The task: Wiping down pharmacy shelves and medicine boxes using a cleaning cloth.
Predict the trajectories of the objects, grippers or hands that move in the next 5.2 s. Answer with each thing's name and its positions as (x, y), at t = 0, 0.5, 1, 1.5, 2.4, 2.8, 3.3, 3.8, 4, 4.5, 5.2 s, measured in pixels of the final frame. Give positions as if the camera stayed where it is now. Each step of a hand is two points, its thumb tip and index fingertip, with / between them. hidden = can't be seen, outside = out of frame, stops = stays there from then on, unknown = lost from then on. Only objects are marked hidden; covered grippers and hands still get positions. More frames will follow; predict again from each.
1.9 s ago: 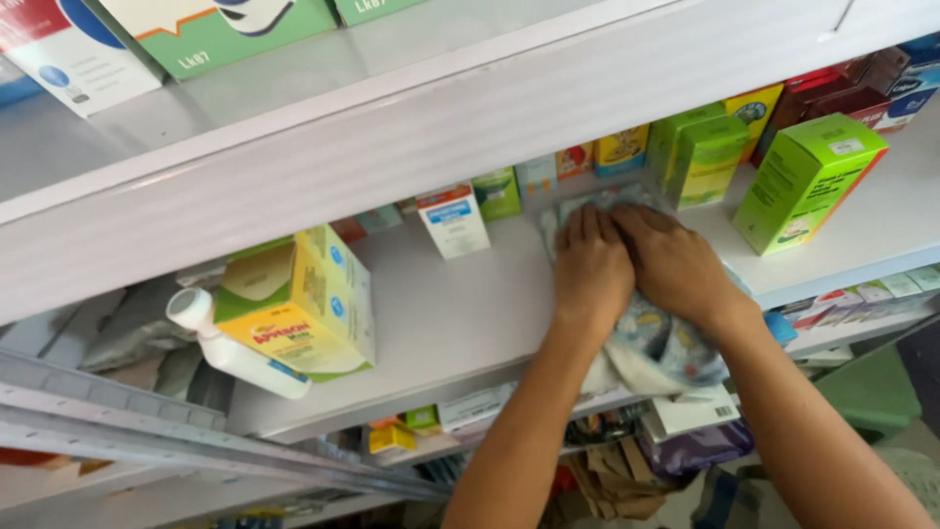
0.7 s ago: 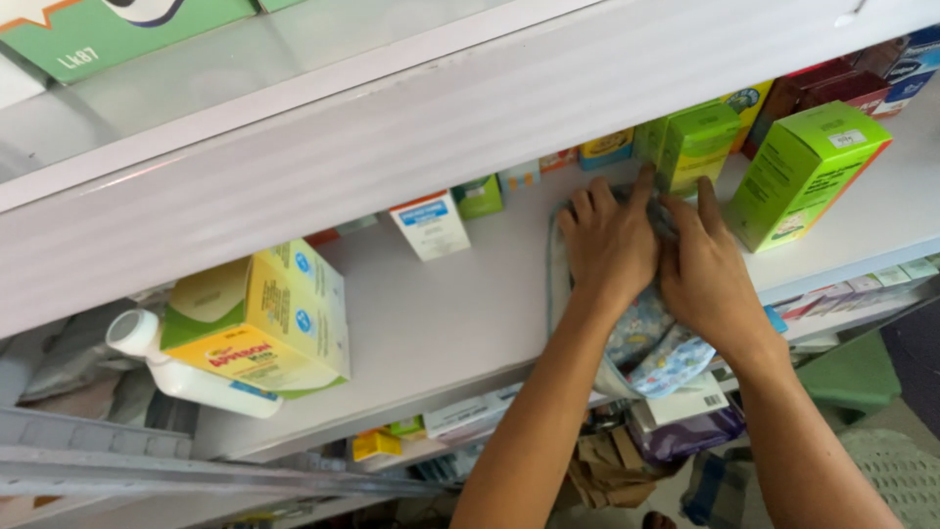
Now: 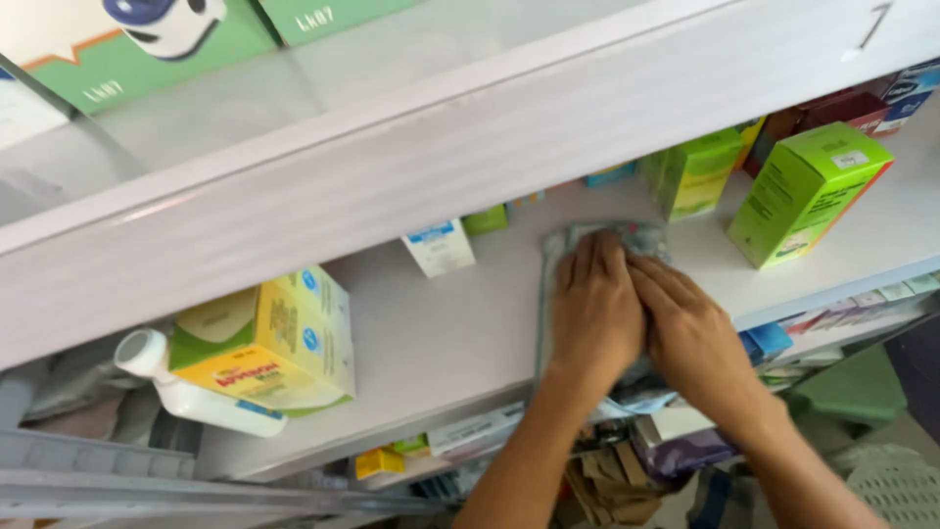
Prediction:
blue-grey patterned cleaning cloth: (609, 309) (607, 311) (600, 309) (569, 317) (573, 329) (583, 332) (610, 324) (602, 318) (610, 327) (598, 349) (645, 317)
left hand: (625, 264)/(607, 220) (616, 281)/(604, 240) (609, 285)/(591, 252) (570, 295)/(548, 261) (603, 336)/(578, 286) (559, 296)/(541, 268) (584, 260)/(564, 220) (500, 318)/(502, 305) (459, 300)/(459, 289) (451, 292)/(461, 292) (461, 298)/(465, 295)
right hand: (652, 303)/(632, 256) (652, 297)/(630, 251) (643, 304)/(617, 253) (598, 303)/(573, 262) (626, 333)/(593, 289) (585, 294)/(559, 253) (599, 258)/(578, 226) (544, 276)/(567, 233) (515, 335)/(508, 285) (517, 359)/(489, 318) (564, 290)/(561, 263)

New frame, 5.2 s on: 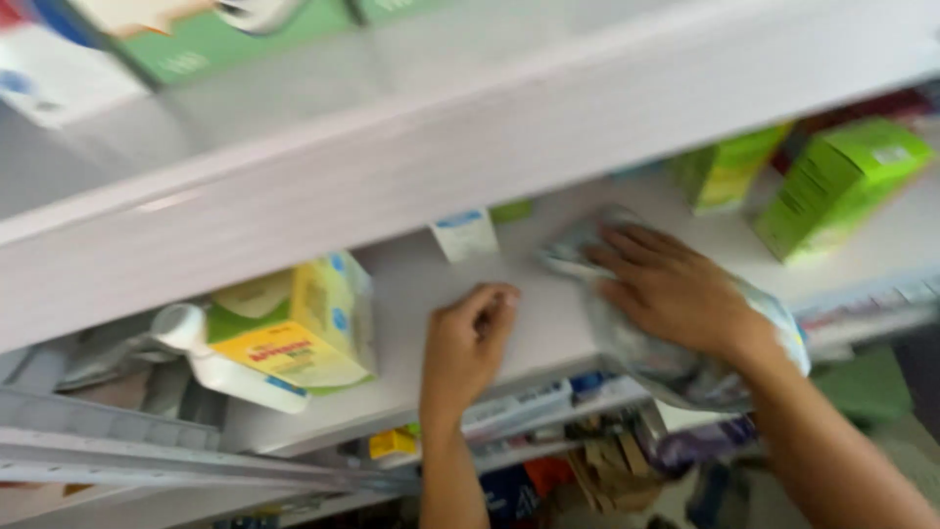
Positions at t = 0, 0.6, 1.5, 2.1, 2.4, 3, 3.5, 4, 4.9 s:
blue-grey patterned cleaning cloth: (679, 323) (789, 318) (716, 310) (653, 294) (597, 318) (618, 324) (601, 376) (618, 359) (621, 349)
lime green medicine box with orange stripe: (840, 191) (840, 191) (657, 252) (569, 280) (573, 311) (560, 285) (558, 279) stops
left hand: (511, 303)/(513, 301) (772, 282)/(736, 220) (692, 289)/(635, 225) (596, 310)/(553, 253) (596, 328)/(562, 270) (599, 305)/(529, 252) (582, 297)/(533, 248) (587, 298)/(539, 244) (588, 301)/(544, 241)
right hand: (603, 297)/(598, 272) (816, 318)/(804, 287) (720, 282)/(697, 256) (673, 287)/(659, 263) (598, 307)/(564, 268) (639, 302)/(621, 283) (600, 312)/(591, 291) (606, 315)/(613, 306) (609, 310)/(614, 290)

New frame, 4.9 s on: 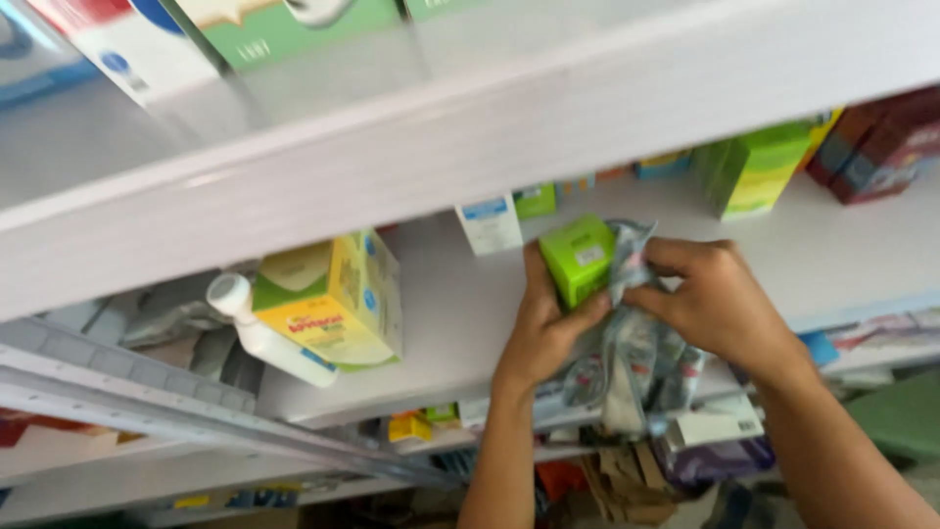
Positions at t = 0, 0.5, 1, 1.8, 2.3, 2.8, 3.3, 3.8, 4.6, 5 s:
blue-grey patterned cleaning cloth: (634, 338) (635, 334) (624, 336) (786, 358) (622, 368) (555, 288) (569, 300) (569, 301) (632, 271) (605, 296)
lime green medicine box with orange stripe: (579, 262) (569, 253) (569, 254) (556, 265) (556, 265) (556, 265) (559, 238) (596, 232) (606, 231) (611, 230)
left hand: (606, 287)/(565, 225) (605, 290)/(567, 230) (546, 251)/(545, 224) (713, 447)/(692, 343) (608, 460)/(595, 342) (538, 291)/(517, 238) (547, 276)/(539, 239) (584, 313)/(547, 274) (612, 270)/(602, 231) (584, 281)/(570, 248)
right hand: (625, 298)/(632, 279) (633, 292)/(640, 254) (602, 295)/(632, 231) (737, 427)/(759, 376) (642, 411)/(655, 300) (633, 220)/(606, 161) (583, 228)/(552, 189) (645, 208)/(617, 202) (672, 212)/(638, 206) (651, 217)/(621, 208)

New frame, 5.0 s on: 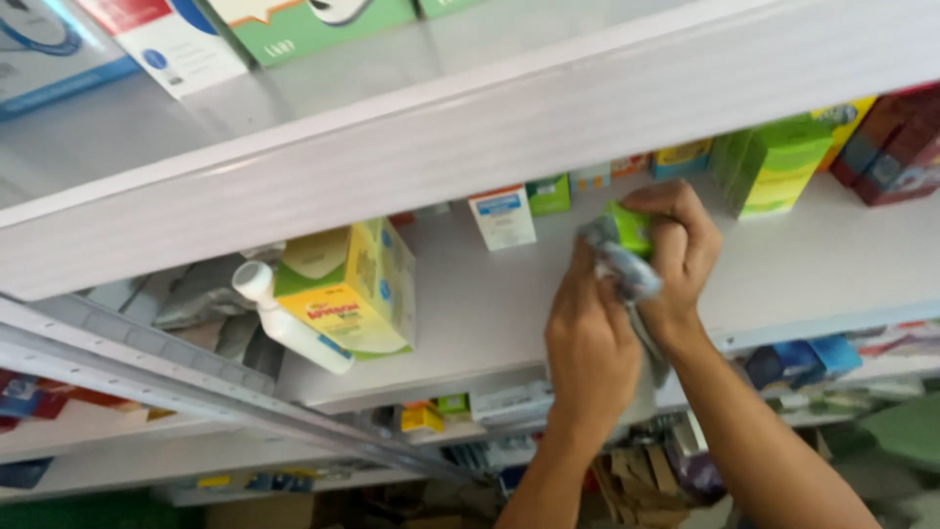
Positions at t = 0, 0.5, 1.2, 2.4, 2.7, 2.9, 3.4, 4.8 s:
blue-grey patterned cleaning cloth: (624, 301) (641, 282) (622, 330) (625, 334) (633, 322) (621, 338) (627, 364) (653, 378)
lime green medicine box with orange stripe: (632, 235) (653, 243) (681, 252) (644, 259) (652, 256) (630, 272) (632, 256) (626, 256)
left hand: (603, 285)/(590, 253) (609, 269)/(597, 226) (597, 264)/(603, 248) (592, 264)/(605, 244) (599, 253)/(615, 258) (583, 284)/(589, 271) (579, 341)/(599, 316) (609, 243)/(619, 212)
right hand: (672, 223)/(642, 214) (668, 221)/(641, 212) (722, 235)/(692, 229) (683, 239)/(647, 207) (682, 243)/(646, 223) (674, 243)/(635, 223) (724, 287)/(717, 246) (669, 326)/(666, 302)

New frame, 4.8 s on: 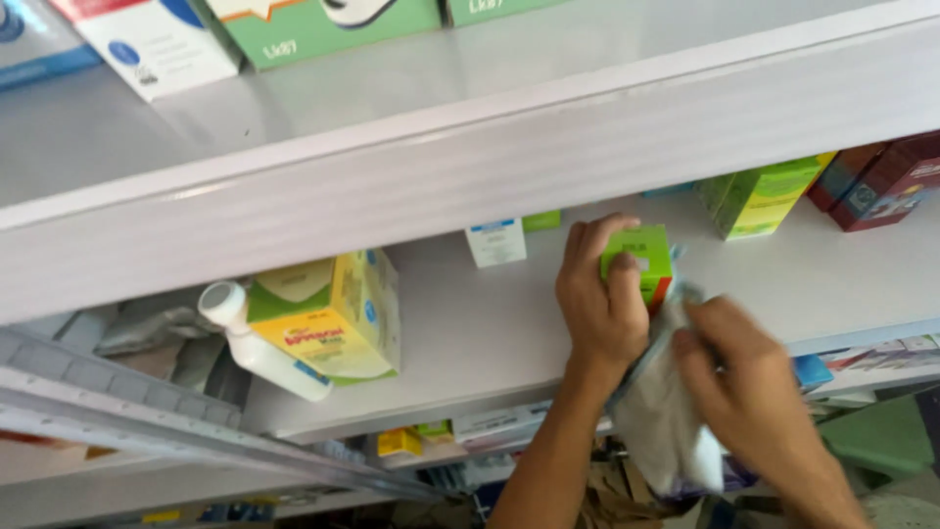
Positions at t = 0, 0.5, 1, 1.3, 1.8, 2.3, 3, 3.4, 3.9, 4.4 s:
blue-grey patterned cleaning cloth: (664, 394) (668, 347) (684, 354) (686, 352) (684, 352) (658, 382) (674, 365) (674, 373) (656, 325) (710, 389)
lime green medicine box with orange stripe: (640, 267) (632, 281) (639, 283) (636, 266) (630, 277) (631, 257) (632, 257) (628, 260) (614, 275) (693, 337)
left hand: (623, 254)/(631, 222) (577, 251)/(612, 228) (583, 251)/(609, 227) (580, 253)/(608, 221) (587, 251)/(609, 224) (610, 249)/(608, 230) (610, 250)/(599, 229) (609, 253)/(593, 226) (589, 274)/(595, 249) (599, 346)/(622, 293)
right hand: (680, 340)/(675, 314) (674, 277)/(628, 253) (678, 252)/(640, 241) (685, 275)/(639, 277) (650, 263)/(627, 229) (653, 324)/(660, 284) (643, 373)/(665, 303) (650, 383)/(666, 309) (640, 370)/(669, 310) (823, 343)/(689, 300)

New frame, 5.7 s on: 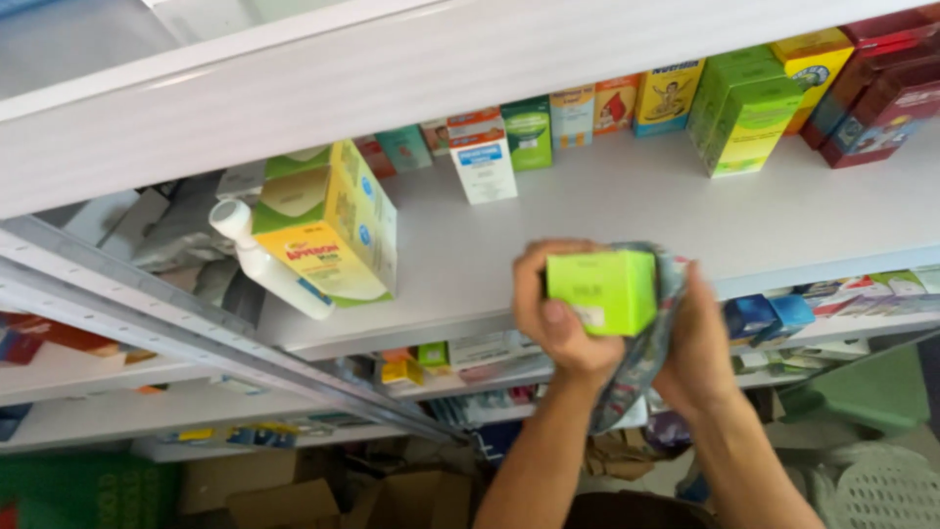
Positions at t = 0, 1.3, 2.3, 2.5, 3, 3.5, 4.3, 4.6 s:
blue-grey patterned cleaning cloth: (649, 335) (709, 262) (547, 250) (607, 190) (627, 186) (615, 201) (591, 205) (596, 202)
lime green medicine box with orange stripe: (601, 292) (608, 215) (596, 206) (653, 206) hidden hidden (617, 188) (630, 210)
left hand: (546, 308)/(572, 251) (592, 192)/(572, 167) (591, 267)/(584, 210) (634, 238)/(616, 176) (662, 233)/(621, 168) (645, 235)/(608, 181) (600, 182)/(605, 160) (596, 195)/(614, 181)
right hand: (706, 266)/(630, 253) (813, 243)/(766, 161) (626, 196)/(609, 184) (666, 191)/(656, 185) (681, 183)/(664, 165) (680, 180)/(661, 178) (634, 197)/(650, 141) (635, 215)/(658, 138)

